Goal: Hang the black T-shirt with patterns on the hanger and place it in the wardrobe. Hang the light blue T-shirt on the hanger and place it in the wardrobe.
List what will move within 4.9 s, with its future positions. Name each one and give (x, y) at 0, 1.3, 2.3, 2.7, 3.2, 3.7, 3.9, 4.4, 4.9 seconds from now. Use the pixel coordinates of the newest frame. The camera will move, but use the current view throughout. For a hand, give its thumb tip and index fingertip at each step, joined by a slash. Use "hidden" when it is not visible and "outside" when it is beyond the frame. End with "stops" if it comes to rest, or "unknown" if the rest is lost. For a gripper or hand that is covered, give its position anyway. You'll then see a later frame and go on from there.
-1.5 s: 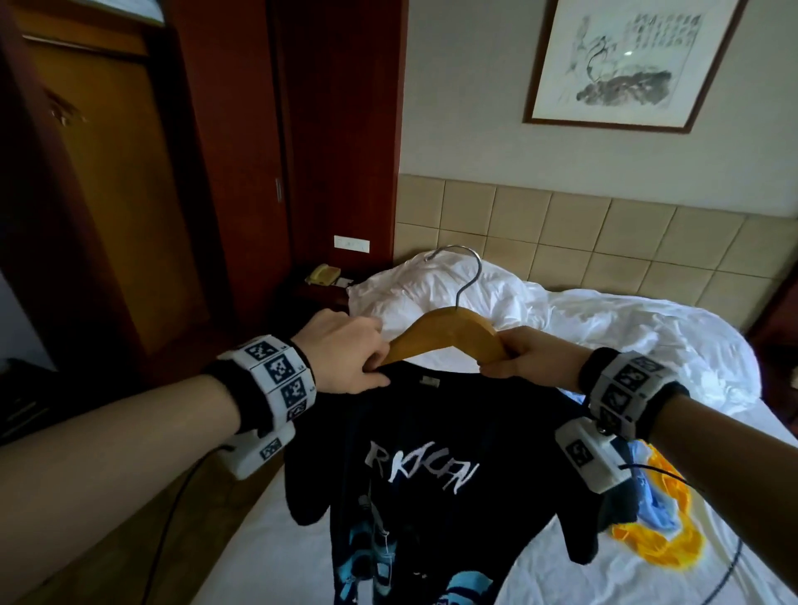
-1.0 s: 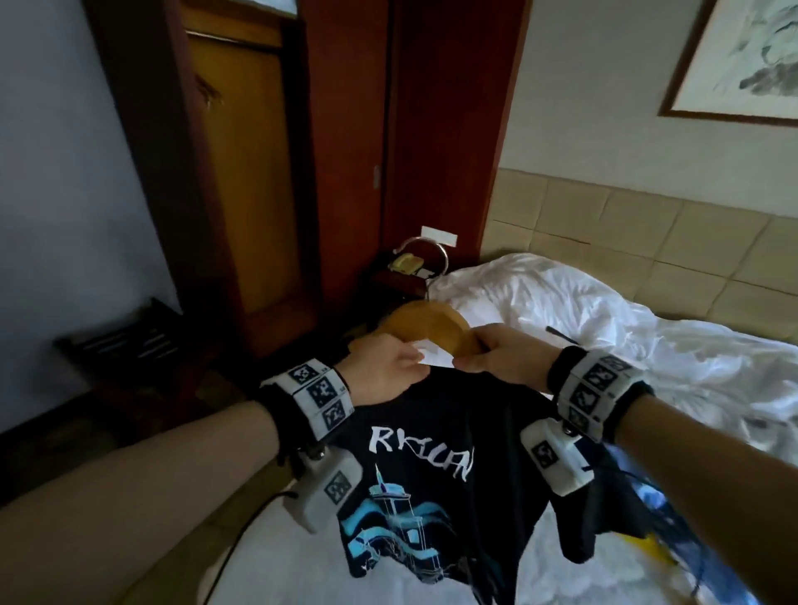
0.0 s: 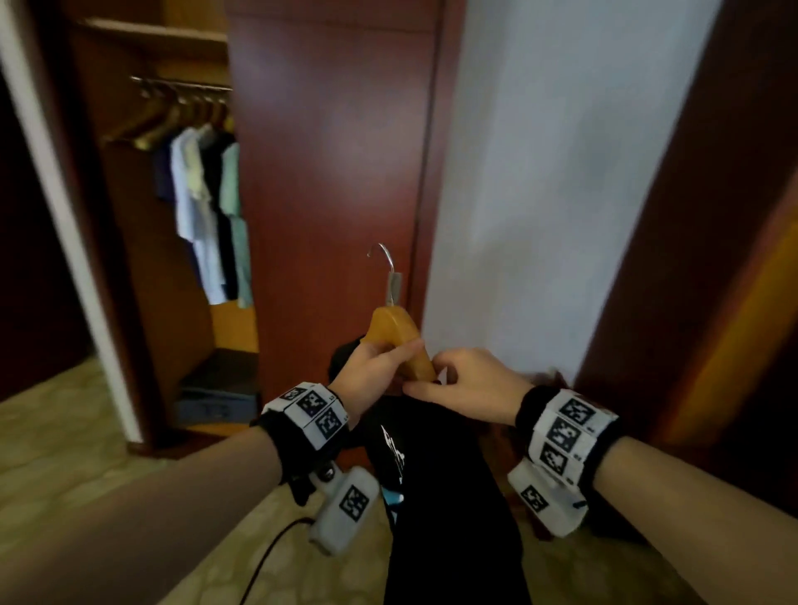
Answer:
black patterned T-shirt: (443, 499) (154, 265) (169, 178) (185, 164) (170, 171) (151, 187) (151, 187) (151, 187) hidden
wooden hanger: (394, 329) (137, 193) (194, 111) (208, 112) (195, 115) (194, 117) (194, 117) (194, 117) hidden
wooden hanger: hidden (177, 119) (177, 119) (177, 116) (150, 103) (151, 118) (154, 136) (182, 225) (215, 399)
left hand: (421, 341)/(424, 351) (122, 178)/(130, 200) (158, 136)/(160, 125) (168, 134)/(167, 133) (145, 123)/(145, 123) (125, 132)/(130, 129) (139, 143)/(135, 123) (166, 227)/(171, 221) (221, 406)/(219, 397)
right hand: (402, 386)/(431, 392) (120, 198)/(132, 203) (155, 116)/(163, 120) (167, 113)/(177, 117) (151, 107)/(162, 116) (136, 131)/(144, 137) (131, 153)/(138, 153) (167, 252)/(170, 253) (193, 439)/(187, 451)

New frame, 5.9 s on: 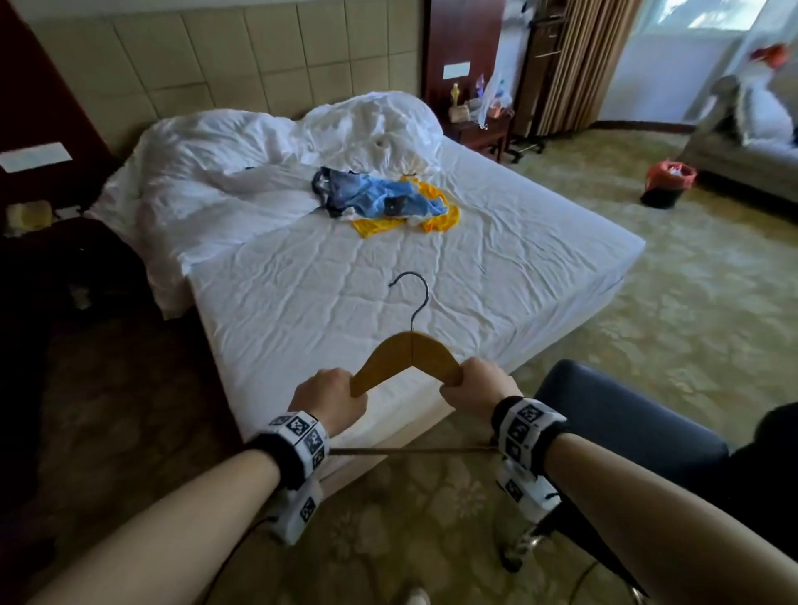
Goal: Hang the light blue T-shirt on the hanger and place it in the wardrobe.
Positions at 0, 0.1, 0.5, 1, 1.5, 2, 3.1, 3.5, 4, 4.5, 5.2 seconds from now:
light blue T-shirt: (374, 197) (374, 197) (374, 197) (374, 197) (374, 197) (385, 200) (390, 194) (414, 203) (389, 180) (381, 205) (394, 173)
wooden hanger: (410, 352) (426, 328) (457, 244) (475, 185) (487, 197) (463, 221) (487, 192) (470, 196) (430, 178) (410, 117) (410, 69)
left hand: (360, 390)/(351, 404) (378, 363)/(370, 375) (421, 271)/(416, 277) (453, 190)/(443, 205) (431, 198)/(431, 198) (425, 212)/(431, 204) (428, 192)/(424, 192) (423, 168)/(419, 178) (398, 98)/(401, 101) (317, 136)/(328, 138) (380, 86)/(376, 80)
right hand: (447, 389)/(458, 395) (458, 362)/(470, 370) (480, 273)/(489, 274) (490, 210)/(496, 213) (500, 216)/(505, 217) (473, 236)/(478, 237) (486, 210)/(490, 212) (464, 203)/(458, 206) (423, 180)/(418, 177) (399, 119)/(417, 123) (398, 65)/(408, 73)

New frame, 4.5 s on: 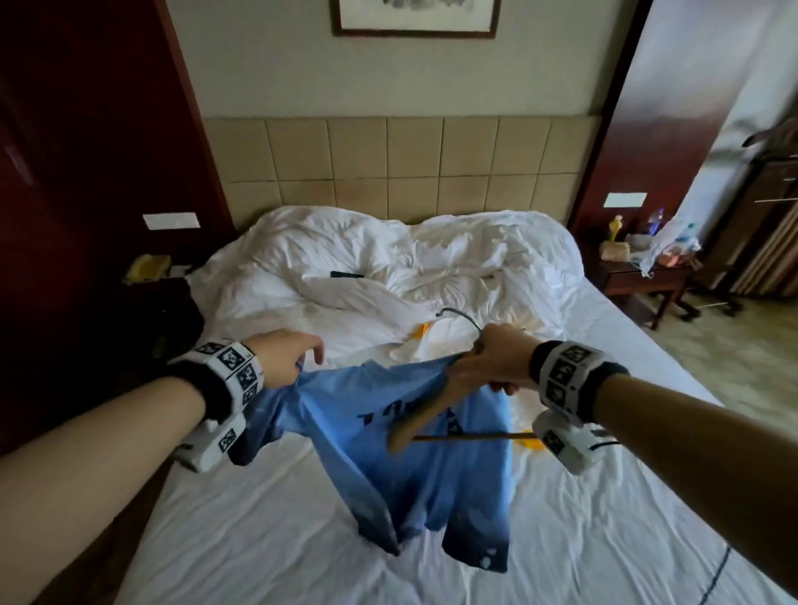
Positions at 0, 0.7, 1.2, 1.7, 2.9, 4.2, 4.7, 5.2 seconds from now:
light blue T-shirt: (405, 449) (438, 416) (442, 400) (426, 390) (455, 394) (170, 590) outside hidden
wooden hanger: (468, 374) (487, 301) (525, 288) (637, 250) (547, 286) outside hidden hidden
left hand: (291, 365)/(317, 364) (412, 323)/(401, 318) (359, 320)/(394, 306) (395, 289)/(412, 270) (327, 285)/(350, 272) outside unknown
right hand: (446, 371)/(482, 382) (454, 301)/(485, 299) (491, 280)/(516, 285) (620, 218)/(603, 251) (540, 259)/(553, 310) (32, 453)/(49, 401) unknown

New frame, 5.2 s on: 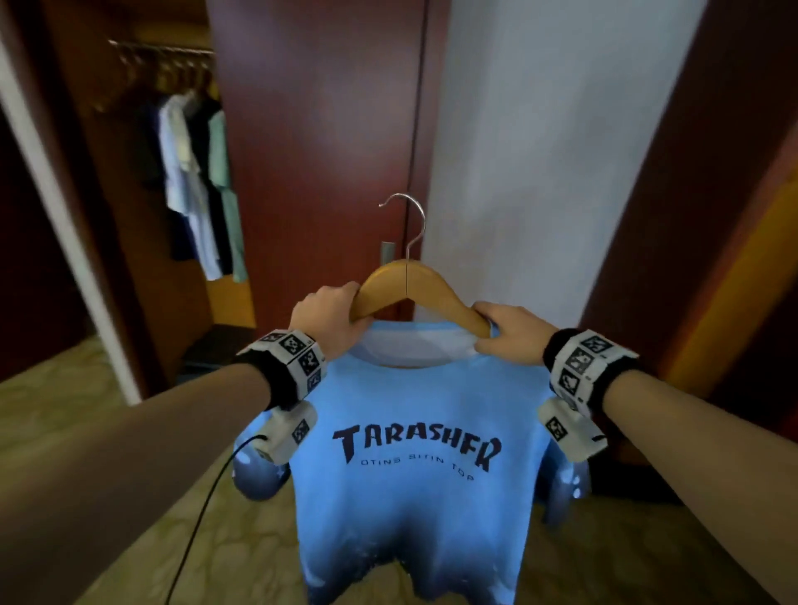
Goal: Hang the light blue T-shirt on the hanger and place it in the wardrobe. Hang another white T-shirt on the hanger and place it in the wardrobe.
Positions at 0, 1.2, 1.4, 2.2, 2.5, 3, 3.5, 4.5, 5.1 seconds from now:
light blue T-shirt: (414, 455) (107, 245) (102, 238) (115, 155) (110, 132) (129, 139) (125, 138) (125, 138) hidden
wooden hanger: (407, 282) (75, 145) (82, 143) (114, 96) (115, 66) (129, 74) (123, 70) hidden hidden
wooden hanger: hidden (134, 78) (134, 78) (134, 78) (134, 78) (134, 76) (121, 51) (205, 183) (292, 350)
left hand: (372, 317)/(354, 310) (119, 171)/(116, 186) (110, 172)/(102, 178) (120, 109)/(128, 107) (118, 94)/(111, 76) (137, 91)/(143, 93) (119, 76)/(124, 72) (196, 185)/(205, 183) (312, 368)/(303, 362)
right hand: (474, 345)/(472, 327) (107, 196)/(124, 197) (98, 183)/(106, 189) (120, 113)/(128, 118) (118, 77)/(135, 83) (134, 86)/(156, 80) (134, 67)/(145, 83) (195, 212)/(191, 217) (285, 400)/(269, 405)

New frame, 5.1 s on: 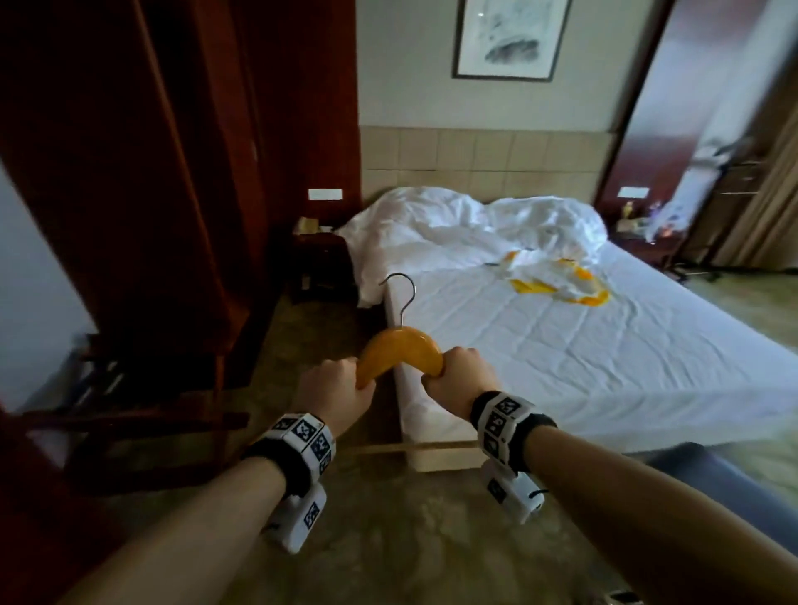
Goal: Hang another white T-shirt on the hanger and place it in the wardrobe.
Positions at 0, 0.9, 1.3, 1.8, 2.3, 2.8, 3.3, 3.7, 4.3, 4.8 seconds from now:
white T-shirt: (549, 273) (549, 273) (549, 273) (549, 273) (549, 273) (559, 274) (554, 271) (562, 262) (593, 235) (586, 231)
wooden hanger: (400, 348) (636, 247) (656, 241) (666, 225) (658, 248) (646, 286) (640, 285) (636, 252) (610, 213) (640, 183)
left hand: (371, 377)/(358, 391) (606, 266)/(597, 267) (631, 258)/(624, 258) (646, 240)/(642, 240) (633, 255)/(633, 256) (598, 285)/(595, 280) (593, 281)/(591, 279) (591, 254)/(590, 253) (616, 181)/(606, 184) (593, 170)/(584, 168)
right hand: (429, 375)/(439, 387) (645, 285)/(655, 288) (659, 271)/(669, 273) (661, 241)/(665, 248) (655, 246)/(653, 259) (640, 287)/(637, 299) (633, 292)/(635, 288) (625, 260)/(627, 257) (601, 227)/(598, 217) (630, 199)/(621, 188)

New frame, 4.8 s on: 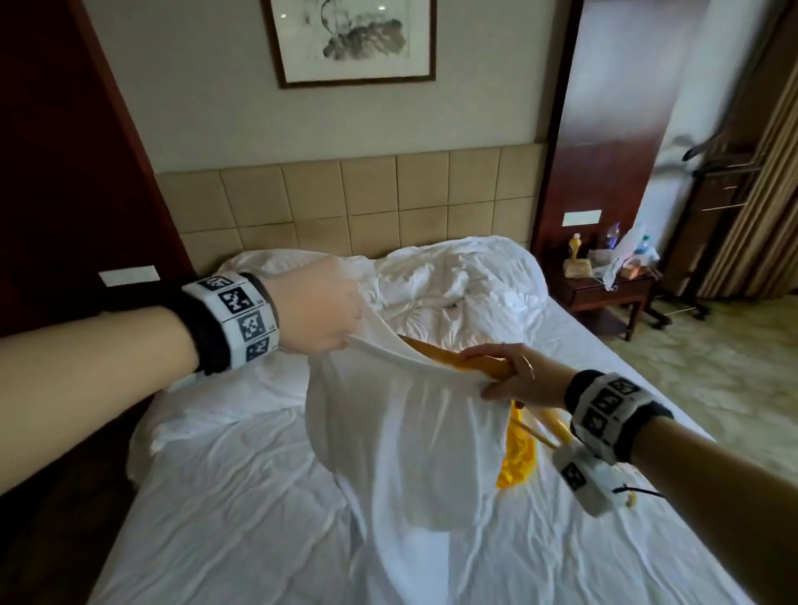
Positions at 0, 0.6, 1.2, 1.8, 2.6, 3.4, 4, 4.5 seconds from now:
white T-shirt: (405, 449) (345, 410) (372, 414) (403, 438) (349, 494) (131, 564) outside hidden
wooden hanger: (496, 367) (503, 172) (438, 327) (430, 325) (296, 315) outside hidden hidden
left hand: (351, 342)/(332, 334) (333, 316)/(318, 304) (259, 293)/(230, 287) (270, 311)/(260, 323) (238, 356)/(222, 336) outside unknown
right hand: (485, 395)/(460, 360) (475, 173)/(475, 157) (423, 351)/(415, 338) (408, 352)/(396, 346) (320, 361)/(334, 348) (32, 433)/(52, 433) unknown

